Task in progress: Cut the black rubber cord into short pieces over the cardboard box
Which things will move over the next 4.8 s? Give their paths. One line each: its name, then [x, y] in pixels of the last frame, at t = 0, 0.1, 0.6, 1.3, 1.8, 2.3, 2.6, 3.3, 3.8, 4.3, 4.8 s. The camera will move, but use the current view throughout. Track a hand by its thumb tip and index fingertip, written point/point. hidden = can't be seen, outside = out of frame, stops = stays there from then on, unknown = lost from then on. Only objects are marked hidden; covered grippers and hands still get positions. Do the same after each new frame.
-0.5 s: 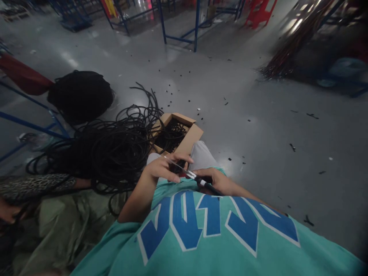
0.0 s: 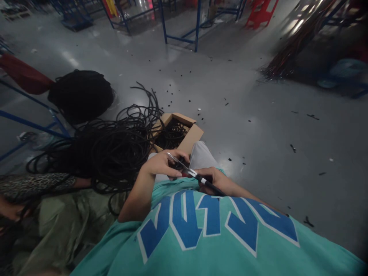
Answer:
black-handled scissors: [196, 176] [197, 176] [197, 170] [200, 172] [201, 167] [196, 161] [194, 159] [192, 166] [198, 159] [210, 161] [205, 158]
short black rubber cord piece: [179, 163] [179, 163] [184, 162] [180, 161] [183, 157] [178, 152] [180, 149] [174, 159] [166, 146] hidden hidden
short black rubber cord piece: hidden hidden hidden hidden hidden hidden hidden hidden hidden [164, 118] [175, 143]
left hand: [182, 177]/[188, 163] [182, 177]/[189, 162] [193, 174]/[194, 161] [186, 171]/[191, 157] [190, 166]/[185, 146] [183, 153]/[181, 149] [183, 151]/[182, 150] [175, 171]/[186, 157] [175, 147]/[174, 139] [168, 116]/[166, 109] [177, 145]/[177, 142]
right hand: [198, 192]/[186, 184] [198, 192]/[187, 185] [201, 188]/[190, 178] [201, 190]/[190, 180] [204, 184]/[192, 175] [198, 177]/[187, 166] [194, 174]/[184, 161] [198, 184]/[187, 177] [200, 176]/[191, 166] [209, 176]/[202, 166] [204, 171]/[195, 159]

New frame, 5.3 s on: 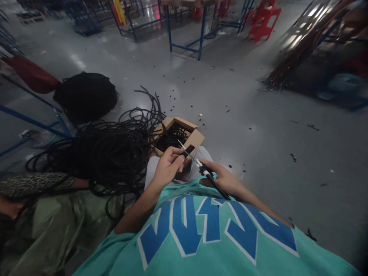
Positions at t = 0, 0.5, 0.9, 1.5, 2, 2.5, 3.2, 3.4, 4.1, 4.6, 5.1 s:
black-handled scissors: [201, 166] [200, 168] [200, 170] [198, 178] [200, 173] [200, 171] [211, 166] [214, 169] [210, 162] [205, 166] [203, 168]
short black rubber cord piece: [185, 154] [185, 157] [187, 158] [179, 165] [183, 163] [183, 162] [167, 141] [171, 113] hidden hidden hidden
short black rubber cord piece: hidden hidden hidden hidden hidden hidden hidden hidden [179, 141] [185, 151] [187, 157]
left hand: [185, 156]/[181, 155] [190, 161]/[183, 162] [189, 160]/[181, 160] [183, 178]/[189, 164] [189, 172]/[194, 157] [190, 170]/[195, 156] [177, 140]/[176, 132] [178, 115]/[171, 104] [183, 144]/[181, 140] [188, 154]/[186, 153] [188, 160]/[187, 160]
right hand: [200, 181]/[193, 161] [199, 184]/[191, 163] [204, 184]/[191, 168] [200, 196]/[189, 186] [203, 192]/[193, 182] [204, 189]/[197, 183] [210, 183]/[203, 172] [212, 184]/[206, 174] [207, 175]/[202, 164] [202, 181]/[197, 162] [200, 183]/[195, 163]

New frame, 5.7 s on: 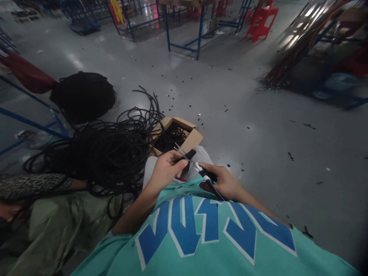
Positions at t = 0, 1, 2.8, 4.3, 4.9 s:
black-handled scissors: [201, 169] [197, 178] [215, 163] [200, 167] [197, 178]
short black rubber cord piece: [186, 158] [179, 164] hidden hidden hidden
short black rubber cord piece: hidden hidden hidden [185, 157] [182, 164]
left hand: [190, 160]/[183, 160] [180, 175]/[188, 161] unknown
right hand: [202, 184]/[193, 173] [196, 196]/[187, 187] [210, 175]/[207, 167] [203, 182]/[191, 164] [198, 193]/[188, 183]

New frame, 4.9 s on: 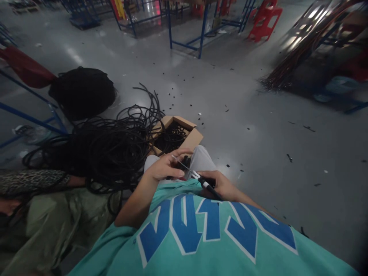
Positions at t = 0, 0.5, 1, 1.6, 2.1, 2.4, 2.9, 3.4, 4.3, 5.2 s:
black-handled scissors: [199, 178] [198, 179] [204, 167] [216, 164] [208, 161] [205, 168] [200, 168] [199, 169] [197, 176] [210, 167]
short black rubber cord piece: [183, 163] [181, 163] [173, 153] hidden hidden hidden hidden hidden hidden hidden
short black rubber cord piece: hidden hidden hidden [173, 119] [178, 144] [181, 150] [187, 156] [185, 159] [175, 161] hidden
left hand: [185, 174]/[191, 153] [181, 176]/[185, 162] [181, 157]/[180, 148] [180, 117]/[178, 115] [182, 149]/[180, 139] [184, 154]/[181, 149] [189, 160]/[184, 160] [188, 160]/[184, 161] [177, 172]/[184, 157] [179, 138]/[178, 129]
right hand: [200, 193]/[189, 182] [197, 195]/[189, 187] [201, 182]/[195, 171] [208, 173]/[206, 163] [203, 172]/[200, 161] [201, 180]/[198, 162] [196, 181]/[191, 162] [198, 184]/[189, 165] [197, 193]/[190, 185] [205, 181]/[201, 171]

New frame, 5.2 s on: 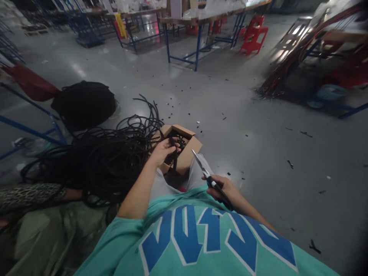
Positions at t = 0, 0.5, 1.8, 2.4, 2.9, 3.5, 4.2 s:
black-handled scissors: [209, 178] [201, 176] [196, 189] [197, 190] [198, 186] [200, 185] [211, 180]
short black rubber cord piece: [174, 150] [178, 160] [177, 175] [177, 177] [180, 176] [176, 176] hidden
left hand: [177, 149]/[176, 140] [182, 163]/[178, 157] [180, 191]/[187, 173] [179, 192]/[185, 174] [186, 190]/[189, 175] [179, 186]/[185, 173] unknown
right hand: [205, 193]/[200, 182] [201, 191]/[194, 169] [196, 207]/[188, 199] [197, 208]/[190, 199] [202, 207]/[190, 195] [203, 204]/[194, 195] [210, 197]/[203, 187]

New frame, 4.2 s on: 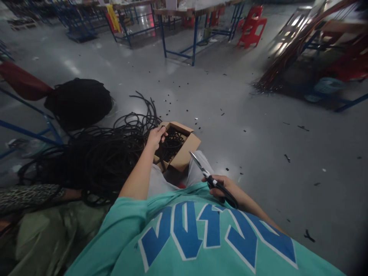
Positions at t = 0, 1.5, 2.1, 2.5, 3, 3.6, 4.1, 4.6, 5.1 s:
black-handled scissors: [209, 177] [197, 176] [196, 187] [198, 188] [198, 184] [200, 186] [206, 178] [209, 174] [202, 175]
short black rubber cord piece: hidden [180, 166] [176, 174] [175, 175] [178, 175] [178, 177] [162, 144] hidden hidden
short black rubber cord piece: hidden hidden hidden hidden hidden hidden hidden [162, 152] [171, 160]
right hand: [208, 193]/[201, 184] [205, 191]/[188, 177] [199, 202]/[188, 195] [200, 205]/[191, 197] [204, 204]/[192, 192] [204, 204]/[195, 197] [208, 197]/[199, 186] [209, 187]/[200, 178] [200, 189]/[194, 176]

